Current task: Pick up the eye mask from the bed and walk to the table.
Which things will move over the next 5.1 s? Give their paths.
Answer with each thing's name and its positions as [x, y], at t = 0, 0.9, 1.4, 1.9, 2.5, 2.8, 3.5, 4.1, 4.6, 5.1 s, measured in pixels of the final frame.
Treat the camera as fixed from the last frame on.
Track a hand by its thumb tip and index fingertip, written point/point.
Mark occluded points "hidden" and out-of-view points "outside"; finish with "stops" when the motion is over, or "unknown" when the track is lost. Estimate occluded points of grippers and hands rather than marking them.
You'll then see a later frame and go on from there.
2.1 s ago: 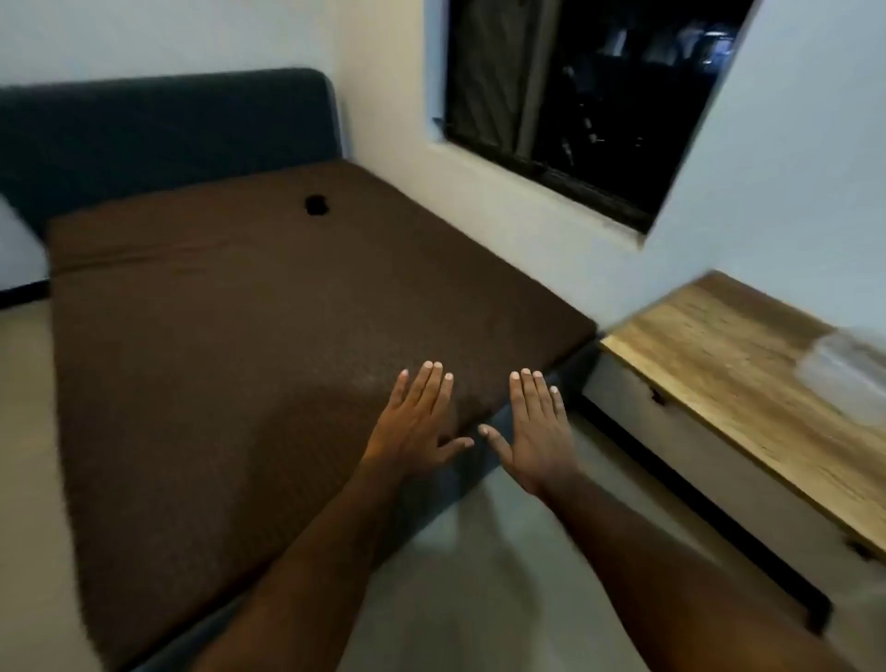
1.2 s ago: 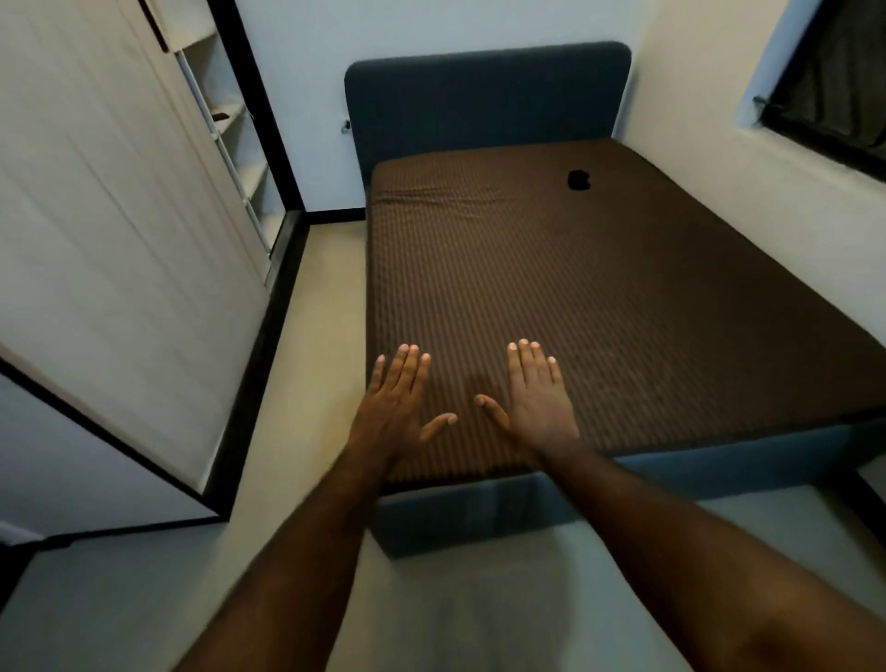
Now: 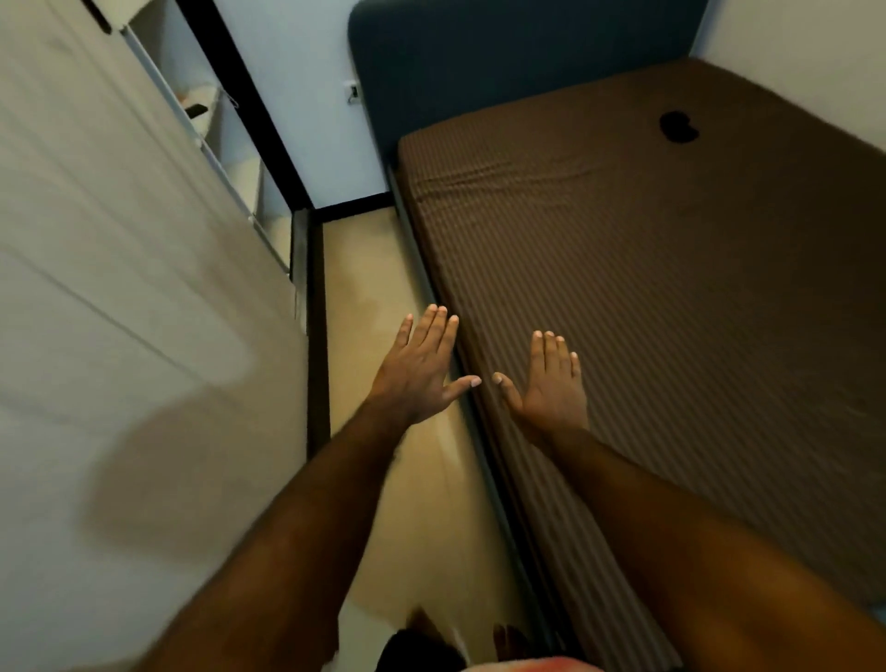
black eye mask: [677, 127] [677, 127] [677, 127] [677, 127] [677, 127] [677, 127] [677, 127] [675, 128] [630, 125] [590, 99]
left hand: [478, 373]/[449, 319] [426, 173]/[430, 147] [470, 113]/[477, 91] [497, 84]/[514, 77] [521, 52]/[541, 49] [574, 58]/[589, 42] [631, 128]/[648, 109] [616, 155]/[638, 134] [635, 123]/[630, 134] [580, 87]/[589, 93]
right hand: [501, 373]/[541, 336] [449, 184]/[492, 175] [479, 120]/[518, 117] [501, 91]/[534, 90] [534, 64]/[566, 64] [586, 67]/[618, 67] [670, 134]/[675, 147] [673, 141]/[681, 147] [623, 135]/[629, 132] [601, 99]/[597, 107]

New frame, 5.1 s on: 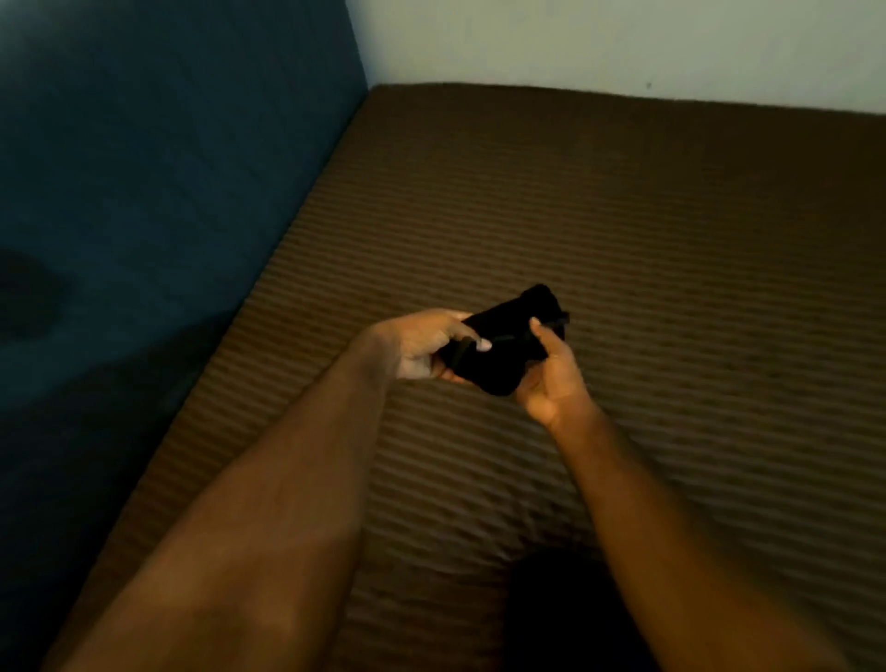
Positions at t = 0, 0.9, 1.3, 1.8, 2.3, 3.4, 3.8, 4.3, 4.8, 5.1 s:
black eye mask: [507, 341] outside outside hidden hidden hidden hidden hidden hidden hidden
left hand: [488, 351]/[505, 338] [140, 647]/outside outside unknown
right hand: [527, 323]/[507, 327] outside outside unknown

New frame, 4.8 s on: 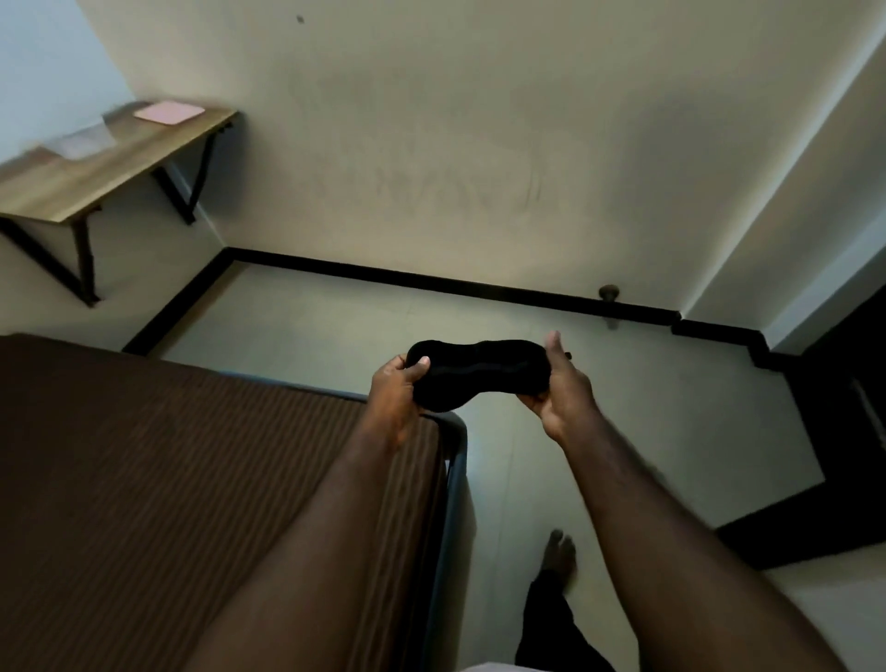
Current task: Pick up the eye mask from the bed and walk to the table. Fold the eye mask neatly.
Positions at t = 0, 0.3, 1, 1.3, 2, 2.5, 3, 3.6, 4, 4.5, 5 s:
black eye mask: [479, 370] [515, 293] [435, 181] [376, 167] [256, 139] [177, 140] [118, 149] [117, 151] stops
left hand: [430, 366]/[434, 360] [474, 294]/[477, 290] [394, 187]/[402, 187] [341, 171]/[349, 171] [229, 134]/[218, 137] [157, 148]/[148, 144] [95, 160]/[90, 160] [93, 167]/[80, 172] [104, 171]/[89, 181] [99, 175]/[73, 175] [96, 179]/[77, 177]
right hand: [545, 338]/[530, 353] [564, 281]/[560, 283] [471, 159]/[469, 165] [406, 144]/[403, 153] [271, 129]/[269, 134] [192, 127]/[197, 136] [130, 132]/[134, 136] [134, 128]/[149, 135] [92, 154]/[83, 162] [107, 160]/[105, 161] [105, 167]/[96, 166]

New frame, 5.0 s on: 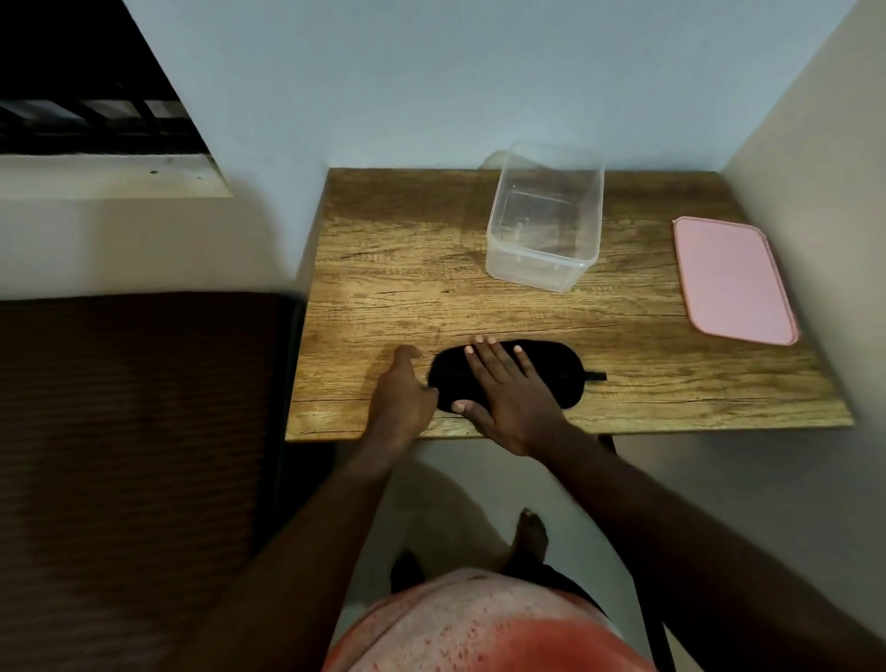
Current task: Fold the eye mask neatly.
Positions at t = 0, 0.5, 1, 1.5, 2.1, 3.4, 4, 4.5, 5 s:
left hand: [432, 390]/[421, 355] [480, 345]/[482, 330] [517, 383]/[512, 347] [519, 382]/[513, 344] [518, 387]/[525, 357] unknown
right hand: [459, 400]/[474, 346] [494, 392]/[511, 343] [571, 393]/[575, 371] [587, 379]/[590, 374] [595, 391]/[590, 382] [453, 379]/[476, 330] [535, 374]/[572, 337] [509, 379]/[536, 339] [536, 373]/[550, 338]

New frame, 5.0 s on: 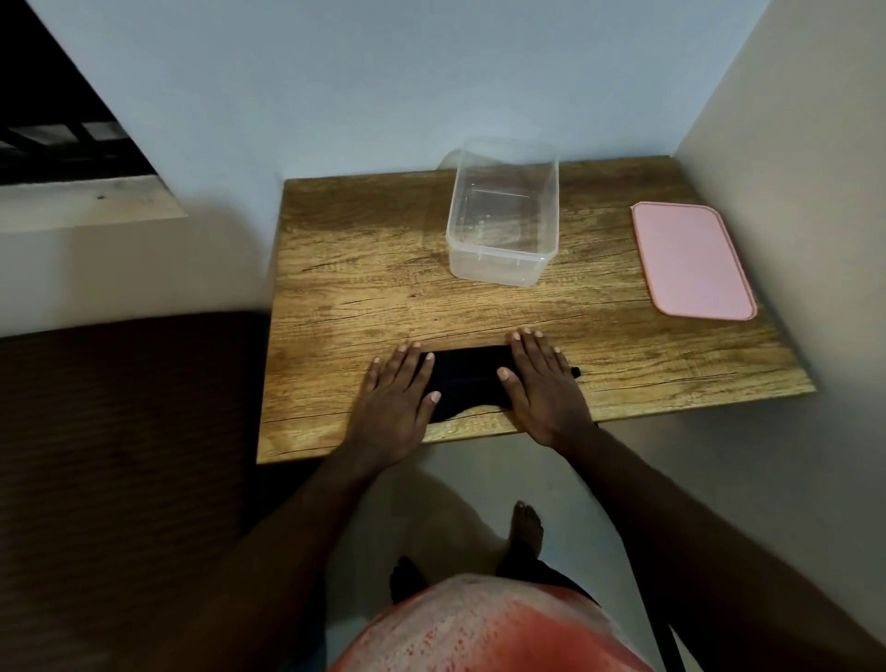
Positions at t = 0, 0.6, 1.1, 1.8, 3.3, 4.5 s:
left hand: [434, 392]/[426, 353] [520, 397]/[530, 351] [554, 411]/[548, 366] [560, 419]/[547, 366] [547, 380]/[537, 369] [462, 398]/[452, 370]
right hand: [506, 370]/[518, 333] [542, 375]/[552, 335] [565, 387]/[561, 356] [566, 366]/[571, 369] [551, 385]/[553, 368] [532, 361]/[541, 360]

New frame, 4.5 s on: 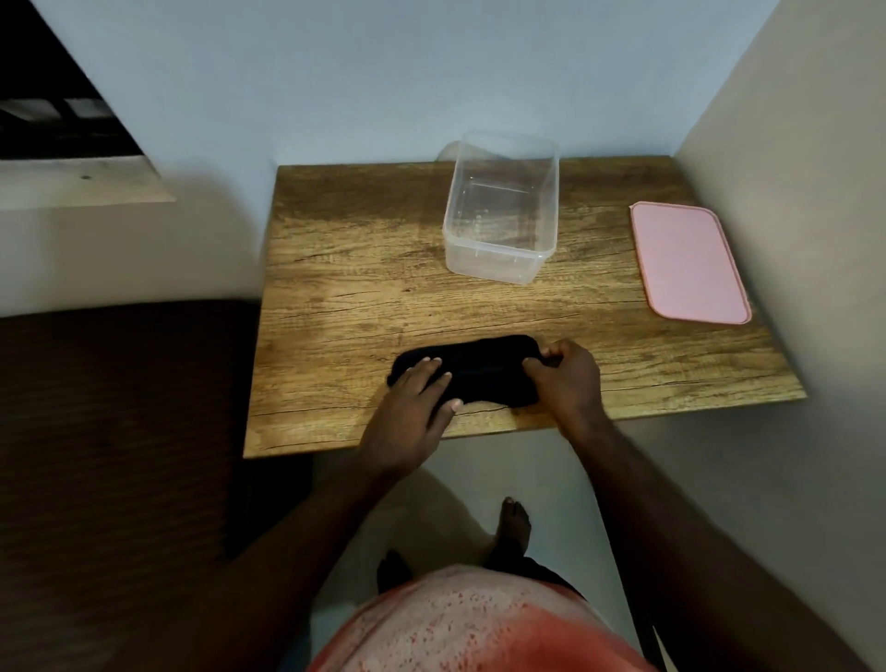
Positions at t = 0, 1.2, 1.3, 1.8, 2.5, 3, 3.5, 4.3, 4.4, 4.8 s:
black eye mask: [469, 371] [457, 359] [466, 362] [480, 367] [434, 369] [434, 381] [440, 373] [441, 379] stops
left hand: [456, 396]/[446, 367] [466, 374]/[450, 346] [473, 379]/[449, 337] [503, 404]/[474, 355] [489, 415]/[484, 363] [407, 381]/[403, 371] [397, 385]/[412, 382] [406, 367]/[398, 360] [409, 368]/[399, 362] [418, 367]/[400, 357]
right hand: [528, 360]/[537, 360] [497, 333]/[503, 329] [518, 337]/[526, 334] [540, 351]/[542, 351] [437, 356]/[442, 344] [433, 358]/[439, 353] [414, 377]/[415, 361] [422, 389]/[420, 351] [422, 388]/[422, 346] [413, 398]/[425, 344]

